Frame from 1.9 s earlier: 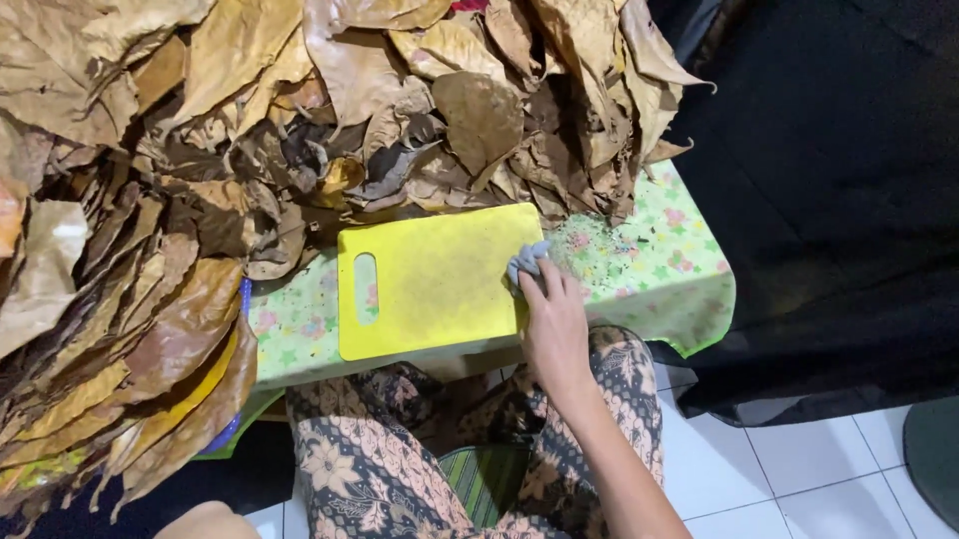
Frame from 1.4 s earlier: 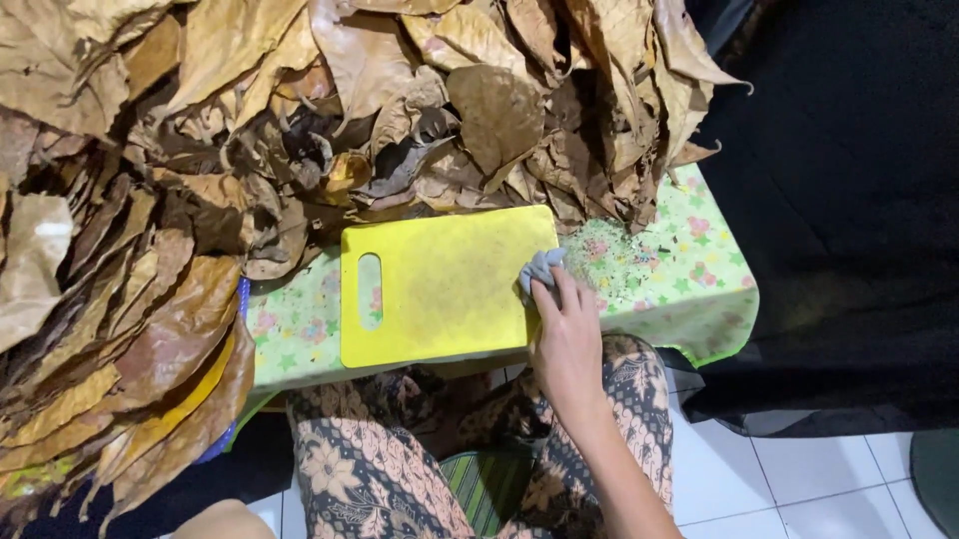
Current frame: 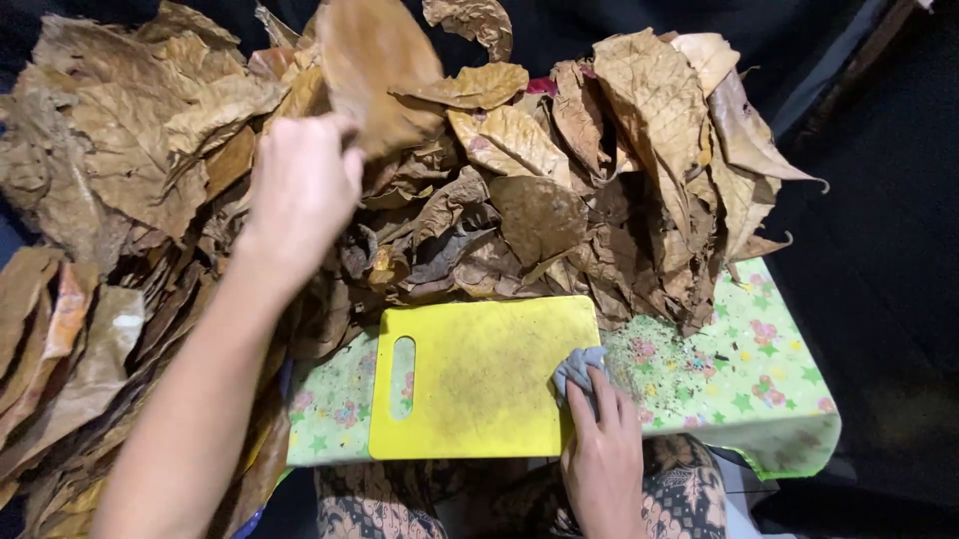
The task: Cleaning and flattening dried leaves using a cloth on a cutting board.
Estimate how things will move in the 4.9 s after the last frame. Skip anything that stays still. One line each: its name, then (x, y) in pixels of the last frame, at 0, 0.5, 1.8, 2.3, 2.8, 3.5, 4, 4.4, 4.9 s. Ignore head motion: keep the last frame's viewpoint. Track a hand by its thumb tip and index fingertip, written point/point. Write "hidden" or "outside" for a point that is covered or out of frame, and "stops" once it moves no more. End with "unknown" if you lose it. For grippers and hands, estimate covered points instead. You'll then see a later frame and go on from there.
blue-grey cloth: (578, 371) (576, 374) (448, 376) (446, 425) (486, 396) (477, 401) (456, 421) (499, 383) (473, 402)
rounded brown dried leaf: (379, 72) (409, 184) (504, 361) (502, 369) (500, 368) (502, 365) stops
left hand: (348, 161)/(357, 143) (336, 360)/(346, 320) (439, 456)/(445, 448) (432, 457)/(428, 449) (416, 464)/(418, 455) (416, 465)/(417, 457) (419, 461)/(424, 455) (426, 465)/(431, 452) (436, 474)/(441, 452)
right hand: (587, 432)/(573, 382) (594, 428)/(573, 384) (463, 422)/(445, 408) (460, 465)/(439, 443) (513, 439)/(483, 419) (504, 450)/(476, 422) (472, 478)/(454, 456) (511, 431)/(501, 411) (492, 450)/(474, 427)

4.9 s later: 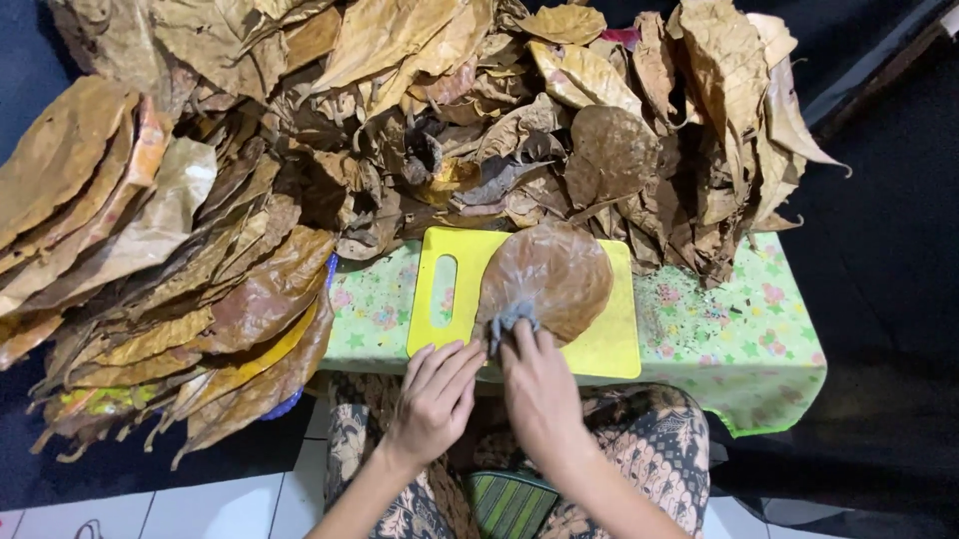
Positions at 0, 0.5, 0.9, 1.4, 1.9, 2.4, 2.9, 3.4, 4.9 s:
blue-grey cloth: (512, 319) (558, 300) (509, 335) (585, 297) (537, 329) (592, 293) (588, 291) (586, 287) (592, 283)
rounded brown dried leaf: (542, 286) (548, 297) (550, 312) (544, 310) (549, 309) (543, 313) stops
left hand: (472, 378)/(484, 355) (457, 375)/(481, 362) (457, 373)/(473, 363) (452, 375)/(473, 364) (451, 375)/(473, 362) (460, 373)/(475, 362) stops
right hand: (526, 363)/(511, 342) (565, 340)/(556, 333) (529, 380)/(509, 351) (586, 339)/(580, 327) (552, 380)/(534, 341) (598, 332)/(590, 309) (599, 327)/(587, 305) (581, 333)/(571, 310) (596, 318)/(585, 304)

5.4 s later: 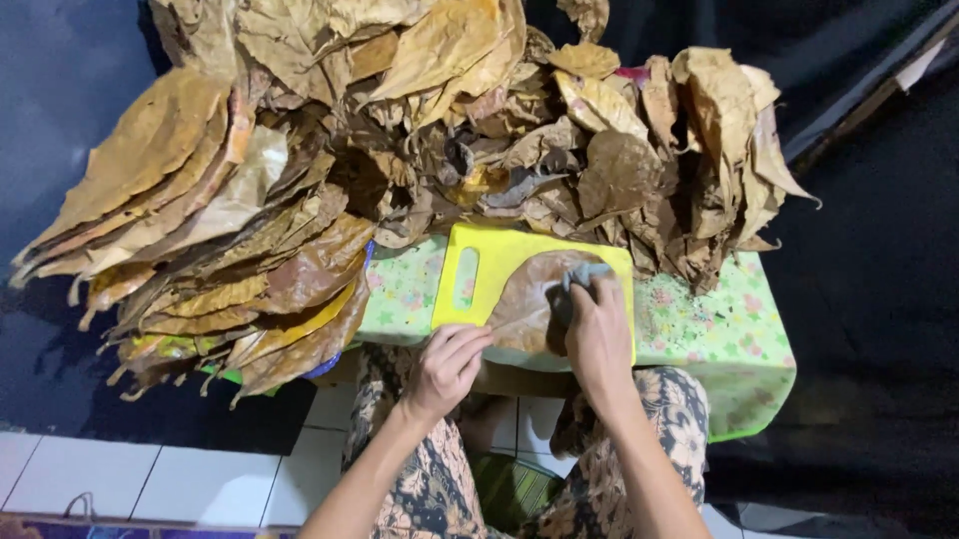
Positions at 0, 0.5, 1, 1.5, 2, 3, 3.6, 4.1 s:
blue-grey cloth: (586, 277) (532, 283) (509, 279) (520, 271) (496, 308) (525, 286) (529, 283) (580, 259)
right hand: (585, 310)/(574, 292) (536, 328)/(518, 306) (519, 316)/(506, 300) (528, 307)/(518, 290) (502, 340)/(489, 325) (535, 329)/(520, 309) (550, 324)/(530, 297) (585, 285)/(578, 279)

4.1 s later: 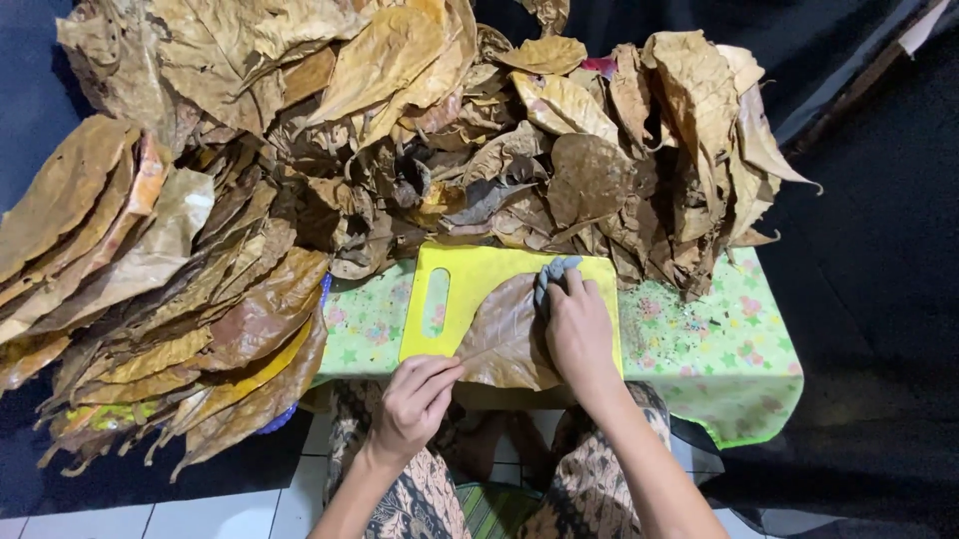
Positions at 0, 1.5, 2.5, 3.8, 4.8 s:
blue-grey cloth: (554, 277) (599, 310) (596, 327) (526, 328) (479, 341)
rounded brown dried leaf: (524, 329) (529, 330) (505, 312) (532, 306) (536, 307)
left hand: (453, 379)/(461, 367) (470, 369)/(462, 365) (427, 369)/(436, 359) (465, 381)/(472, 361) (449, 383)/(457, 363)
right hand: (562, 305)/(554, 299) (603, 349)/(593, 326) (605, 360)/(596, 327) (527, 363)/(516, 343) (476, 382)/(469, 361)

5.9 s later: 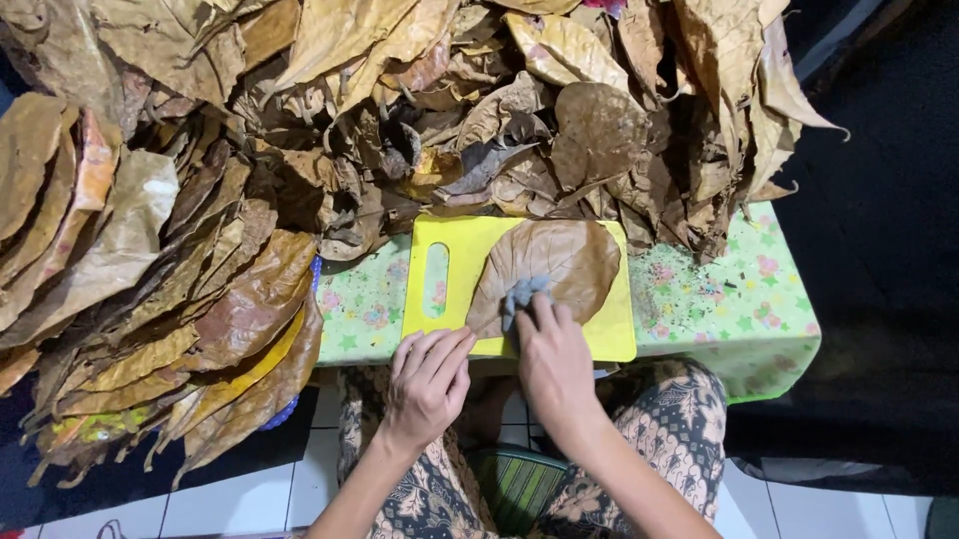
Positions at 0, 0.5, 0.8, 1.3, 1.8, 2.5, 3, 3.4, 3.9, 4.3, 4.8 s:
blue-grey cloth: (524, 295) (492, 317) (529, 300) (538, 295) (550, 287) (570, 292) (560, 303) (589, 281) (551, 310) (595, 274) (577, 277)
rounded brown dried leaf: (545, 277) (545, 286) (544, 284) (543, 288) (542, 283) (544, 295) (544, 301) (541, 296) (546, 295) (541, 294) (540, 302)
right hand: (535, 336)/(526, 323) (511, 361)/(493, 342) (542, 343)/(528, 321) (543, 341)/(527, 324) (562, 327)/(549, 304) (589, 335)/(569, 304) (590, 353)/(556, 313) (602, 317)/(590, 291) (577, 358)/(553, 320) (605, 312)/(596, 290) (571, 326)/(557, 301)

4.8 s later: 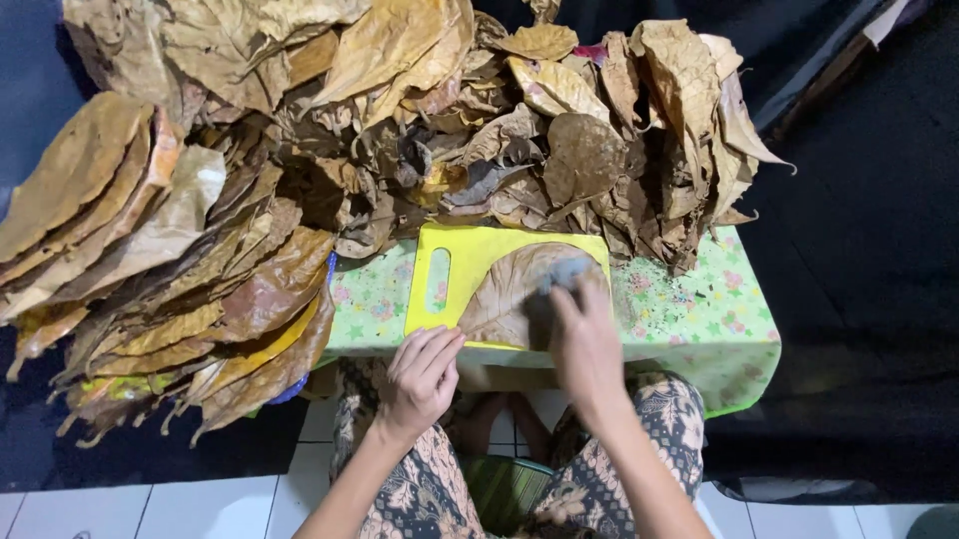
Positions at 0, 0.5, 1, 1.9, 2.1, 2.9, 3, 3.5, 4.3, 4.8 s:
blue-grey cloth: (565, 275) (477, 303) (487, 277) (503, 266) (493, 301) (502, 252) (491, 279) (493, 284) (490, 300) (531, 267)
right hand: (559, 319)/(547, 296) (482, 344)/(475, 329) (504, 311)/(486, 288) (509, 300)/(498, 277) (501, 330)/(496, 317) (513, 285)/(495, 261) (504, 313)/(488, 297) (506, 327)/(493, 305) (495, 337)/(477, 321) (538, 308)/(524, 289)

